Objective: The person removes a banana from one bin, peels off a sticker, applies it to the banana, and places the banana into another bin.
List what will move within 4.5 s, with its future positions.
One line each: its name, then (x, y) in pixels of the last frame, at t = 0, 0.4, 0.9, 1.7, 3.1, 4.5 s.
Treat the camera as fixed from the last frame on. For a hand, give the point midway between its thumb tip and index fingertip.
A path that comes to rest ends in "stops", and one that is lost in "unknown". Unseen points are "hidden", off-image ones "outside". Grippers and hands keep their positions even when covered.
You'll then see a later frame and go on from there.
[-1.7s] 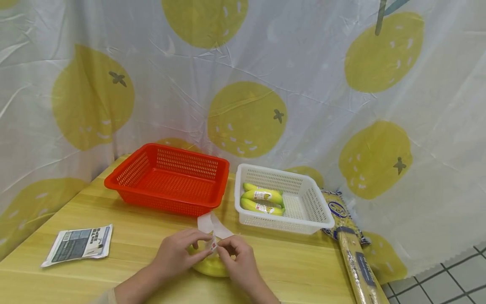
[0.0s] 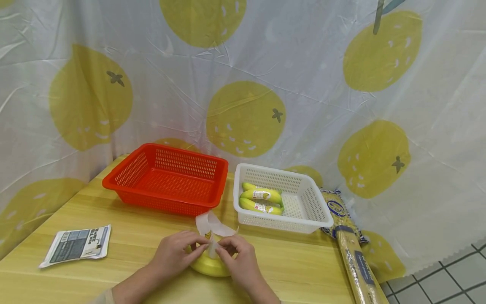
white printed sticker: (213, 248) (213, 247) (215, 245) (218, 238) (213, 263) (214, 262)
translucent sticker backing strip: (212, 223) (212, 223) (215, 222) (219, 221) (229, 225) (229, 225)
left hand: (202, 247) (201, 245) (200, 245) (194, 238) (202, 260) (206, 265)
right hand: (211, 250) (213, 248) (216, 245) (227, 242) (213, 260) (207, 267)

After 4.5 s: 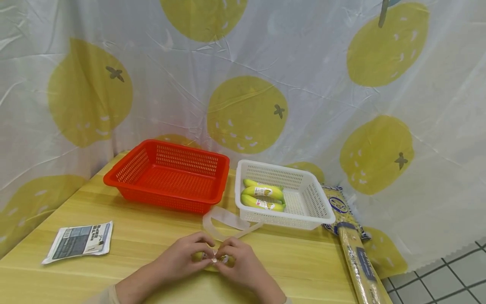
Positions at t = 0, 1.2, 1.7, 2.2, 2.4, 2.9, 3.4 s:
yellow banana: (213, 263) (214, 264) (238, 278) (274, 224) (275, 195) (264, 210) (259, 211)
white printed sticker: (216, 259) (218, 261) (246, 279) (283, 230) (281, 198) (267, 212) (264, 214)
left hand: (208, 262) (205, 260) (235, 208) (238, 207) (238, 207) (236, 206) (236, 211)
right hand: (209, 264) (218, 265) (246, 284) (279, 236) (280, 205) (269, 215) (265, 217)

